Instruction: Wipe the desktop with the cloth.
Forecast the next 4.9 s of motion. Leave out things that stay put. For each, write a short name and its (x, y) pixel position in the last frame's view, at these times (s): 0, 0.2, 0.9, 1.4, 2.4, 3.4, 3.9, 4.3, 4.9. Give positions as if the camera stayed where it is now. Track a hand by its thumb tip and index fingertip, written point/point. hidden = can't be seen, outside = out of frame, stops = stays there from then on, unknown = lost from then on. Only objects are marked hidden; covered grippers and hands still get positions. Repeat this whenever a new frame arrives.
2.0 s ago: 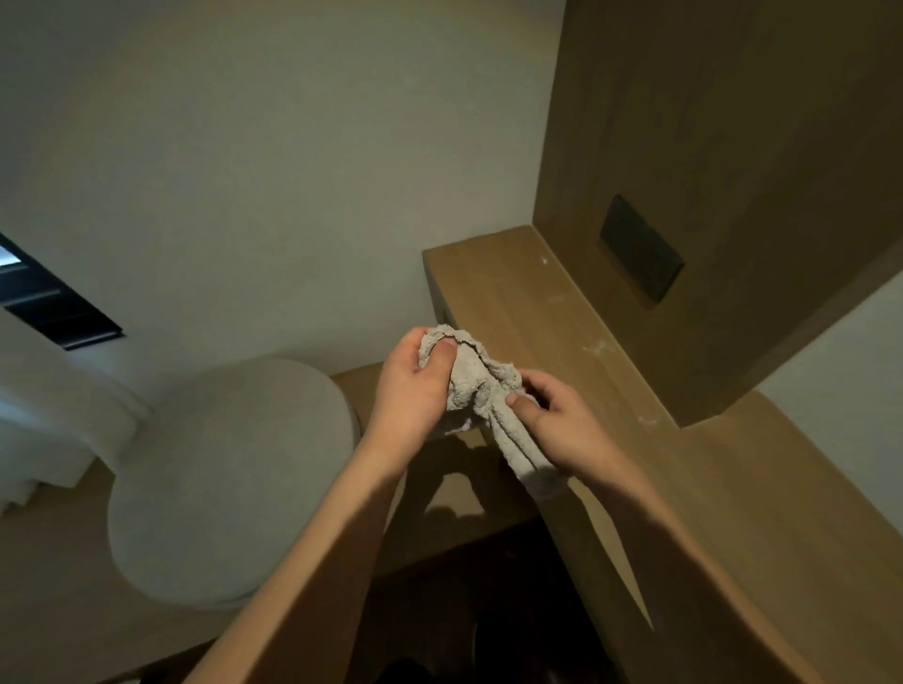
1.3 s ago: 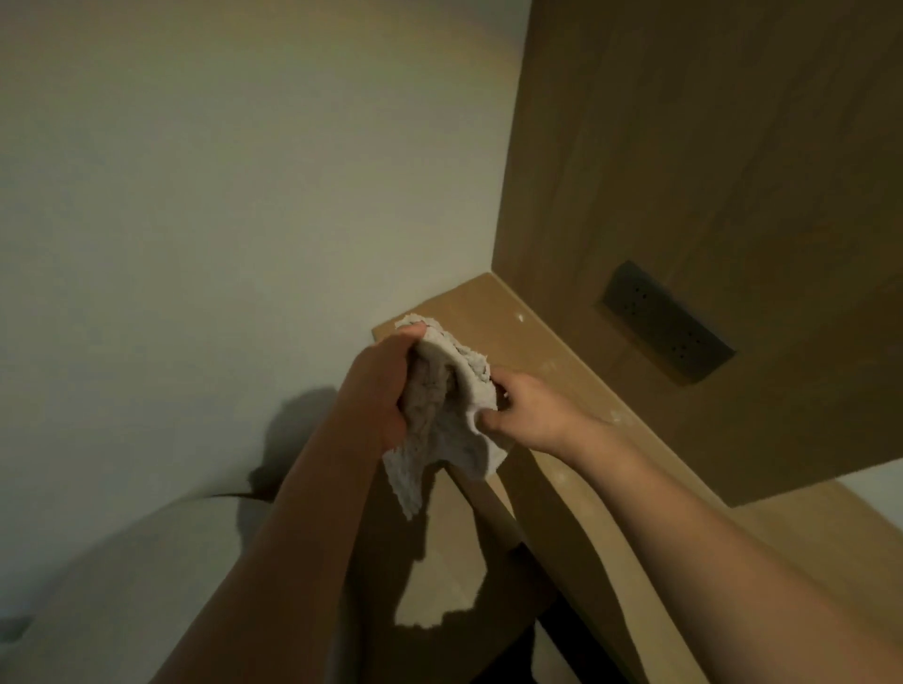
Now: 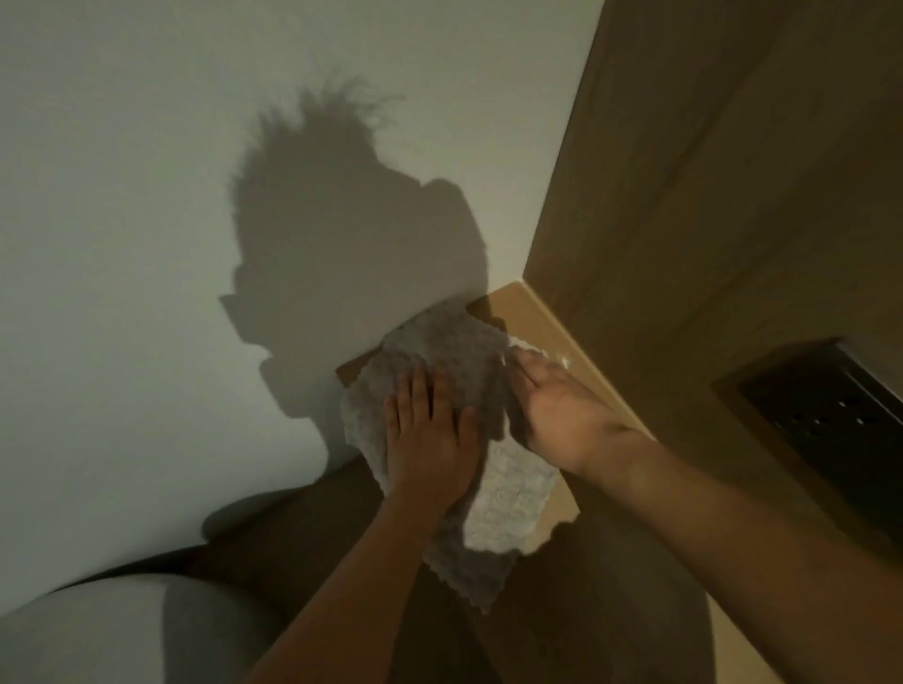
gray cleaning cloth: (451, 430) (453, 435) (458, 447) (422, 385) (483, 328) (483, 410) (408, 387) (482, 499) (580, 467)
left hand: (469, 408)/(429, 369) (429, 417)/(391, 382) (448, 417)/(426, 406) (485, 438)/(473, 391) (539, 334)/(530, 312) (528, 448)/(535, 398) (454, 376)/(453, 341) (543, 519)/(512, 456) (656, 492)/(644, 443)
right hand: (512, 418)/(509, 363) (474, 401)/(464, 351) (483, 388)/(481, 373) (515, 443)/(558, 359) (556, 472)/(628, 399) (597, 560)/(681, 477) (595, 563)/(682, 482) (616, 572)/(710, 492) outside

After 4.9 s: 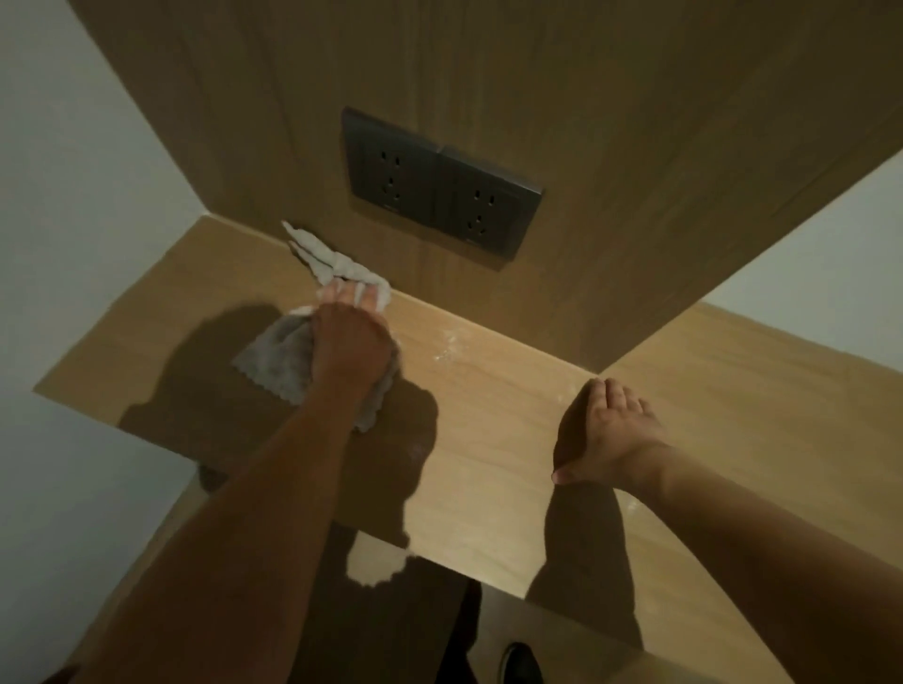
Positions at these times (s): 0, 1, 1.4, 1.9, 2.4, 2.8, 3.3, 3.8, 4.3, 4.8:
gray cleaning cloth: (327, 336) (284, 414) (444, 474) (343, 462) (324, 396) (381, 364) (421, 392) (494, 425) (490, 494) (458, 480)
left hand: (383, 316)/(373, 291) (309, 386)/(311, 348) (466, 449)/(459, 416) (379, 436)/(339, 424) (361, 365)/(336, 346) (433, 334)/(408, 324) (463, 359)/(460, 333) (537, 395)/(533, 372) (532, 477)/(517, 439) (495, 457)/(466, 417)
right hand: (549, 473)/(598, 372) (550, 475)/(600, 374) (549, 476)/(601, 375) (552, 477)/(601, 373) (605, 450)/(660, 363) (616, 449)/(662, 371) (617, 448)/(663, 372) (615, 449)/(663, 371) (614, 452)/(661, 378) (714, 427)/(742, 395)

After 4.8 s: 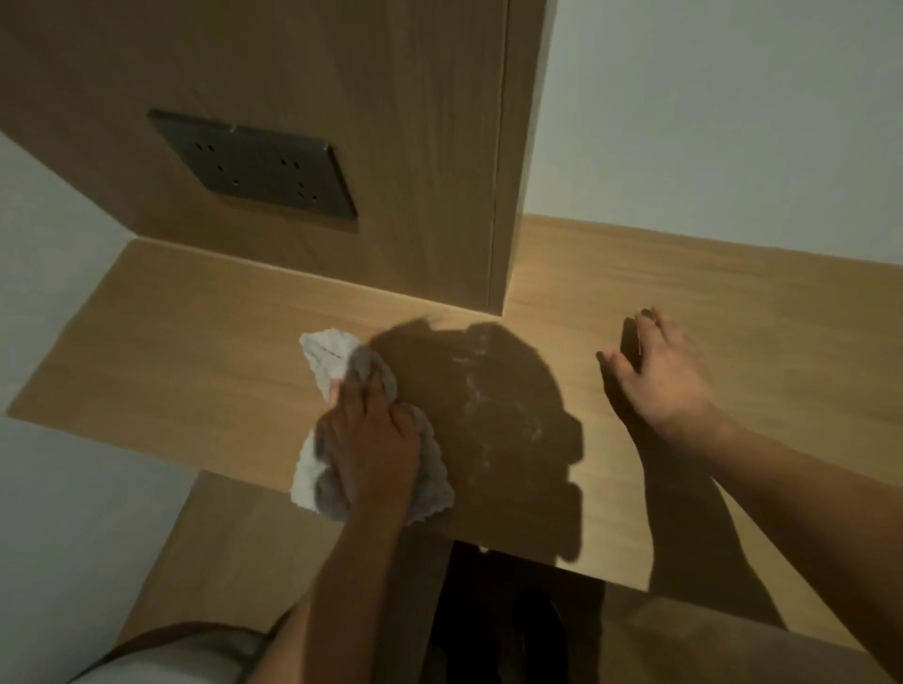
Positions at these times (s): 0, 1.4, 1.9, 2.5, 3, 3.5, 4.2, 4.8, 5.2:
gray cleaning cloth: (364, 434) (481, 468) (412, 414) (542, 420) (549, 384) (525, 305) (603, 294) (583, 425) (580, 408)
left hand: (392, 408)/(373, 377) (504, 447)/(496, 411) (425, 374)/(405, 347) (566, 389)/(567, 359) (573, 357)/(557, 327) (547, 274)/(532, 244) (633, 287)/(650, 273) (597, 420)/(626, 411) (593, 401)/(610, 369)
right hand: (605, 346)/(639, 311) (655, 337)/(683, 308) (657, 336)/(686, 305) (684, 333)/(694, 300) (751, 322)/(754, 301) (754, 324)/(751, 303) (752, 323)/(754, 302) (752, 323)/(753, 302) (766, 346)/(764, 322)

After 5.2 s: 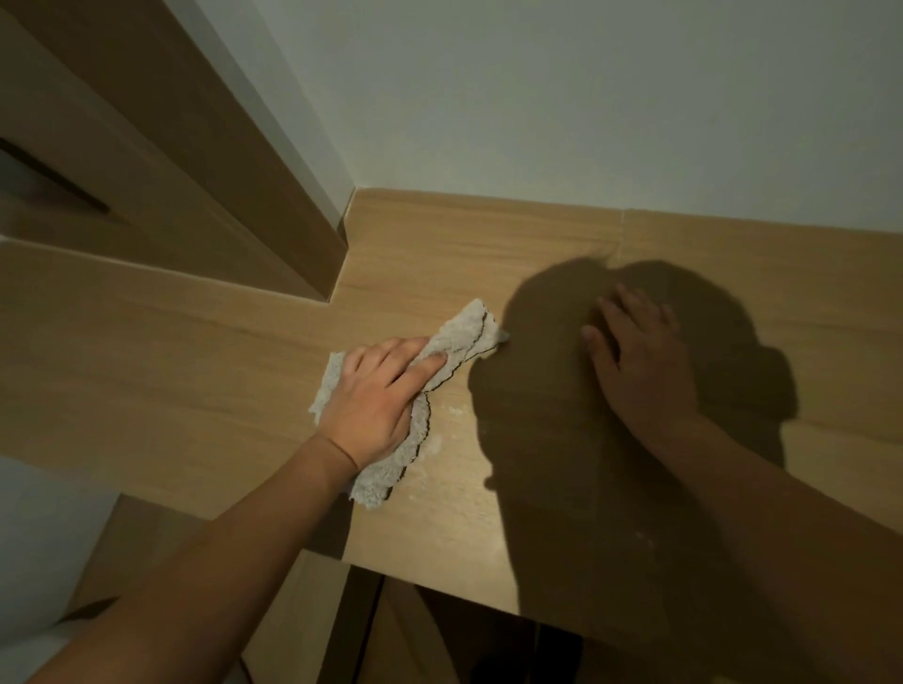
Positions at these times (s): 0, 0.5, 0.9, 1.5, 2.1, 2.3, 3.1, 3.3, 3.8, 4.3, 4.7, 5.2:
gray cleaning cloth: (395, 398) (415, 432) (290, 437) (461, 491) (513, 495) (461, 443) (541, 315) (601, 306) (477, 343) (543, 497) (556, 473) (713, 512)
left hand: (408, 390)/(435, 355) (433, 414)/(458, 387) (290, 417)/(294, 364) (434, 466)/(410, 416) (537, 464)/(546, 409) (432, 418)/(420, 367) (545, 284)/(561, 240) (629, 283)/(650, 245) (484, 335)/(507, 302) (557, 497)/(562, 441) (534, 456)/(532, 402) (729, 503)/(737, 454)
right hand: (593, 324)/(607, 296) (587, 334)/(604, 302) (585, 334)/(601, 300) (588, 335)/(605, 302) (608, 333)/(609, 311) (715, 319)/(714, 298) (763, 325)/(770, 301) (767, 323)/(770, 298) (764, 322)/(770, 301) (772, 327)/(768, 302) (860, 369)/(856, 339) (846, 370)/(846, 340)

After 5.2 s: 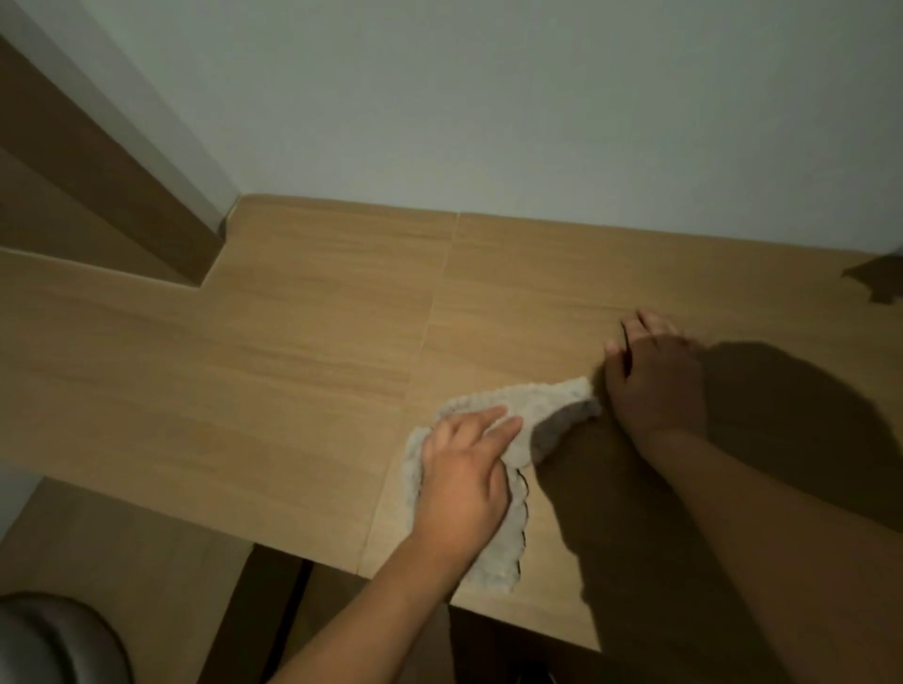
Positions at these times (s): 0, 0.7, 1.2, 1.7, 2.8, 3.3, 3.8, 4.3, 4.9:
gray cleaning cloth: (483, 463) (511, 290) (479, 277) (487, 311) (472, 393) (357, 411) (334, 464) (628, 589) (630, 464)
left hand: (490, 451)/(514, 414) (525, 291)/(553, 272) (532, 269)/(519, 268) (510, 280)/(530, 260) (493, 395)/(523, 400) (370, 401)/(375, 361) (346, 450)/(345, 403) (669, 571)/(676, 520) (671, 450)/(680, 408)
right hand: (615, 344)/(629, 322) (622, 339)/(637, 317) (623, 342)/(635, 321) (645, 353)/(658, 318) (645, 348)/(653, 317) (615, 430)/(613, 393) (611, 440)/(611, 408) (813, 442)/(812, 412) (824, 447)/(821, 420)

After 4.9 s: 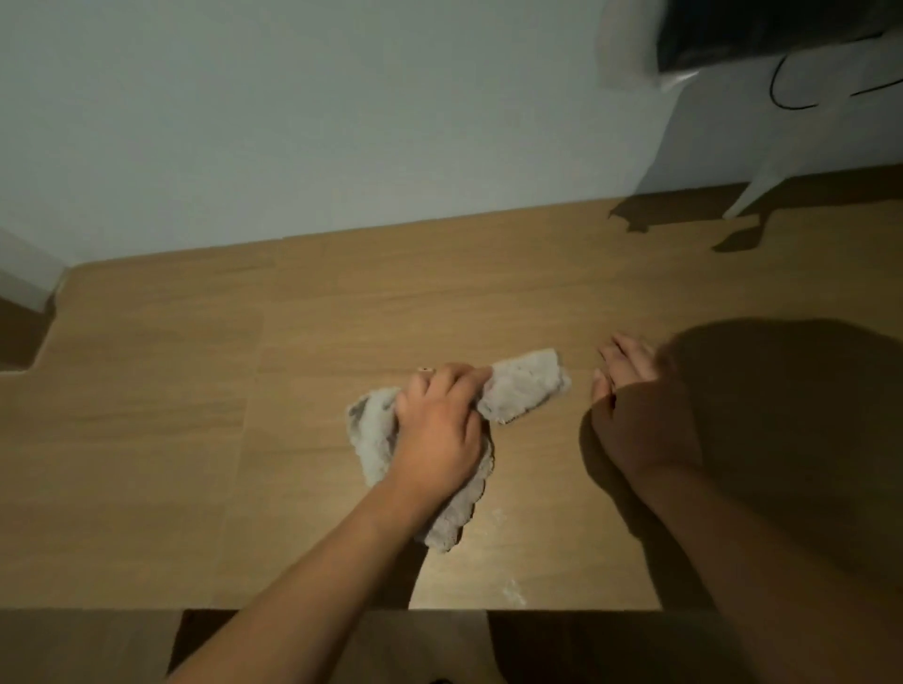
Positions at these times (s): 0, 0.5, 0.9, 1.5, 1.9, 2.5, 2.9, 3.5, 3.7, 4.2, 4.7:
gray cleaning cloth: (444, 430) (475, 320) (418, 377) (464, 519) (384, 532) (463, 509) (621, 530) (613, 308) (637, 432) (650, 525) (578, 451)
left hand: (469, 407)/(486, 368) (502, 306)/(523, 290) (432, 348)/(454, 328) (514, 498)/(520, 460) (387, 493)/(366, 469) (461, 463)/(442, 454) (631, 470)/(609, 425) (658, 280)/(644, 271) (687, 408)/(681, 390) (703, 513)/(703, 477) (600, 388)/(584, 346)
right hand: (607, 371)/(607, 348) (605, 379)/(607, 351) (605, 374)/(605, 350) (602, 368)/(604, 340) (605, 372)/(604, 353) (794, 397)/(792, 367) (792, 395)/(783, 368) (786, 389)/(780, 365) (792, 393)/(780, 365) (792, 391)/(789, 362) (791, 389)/(788, 361)

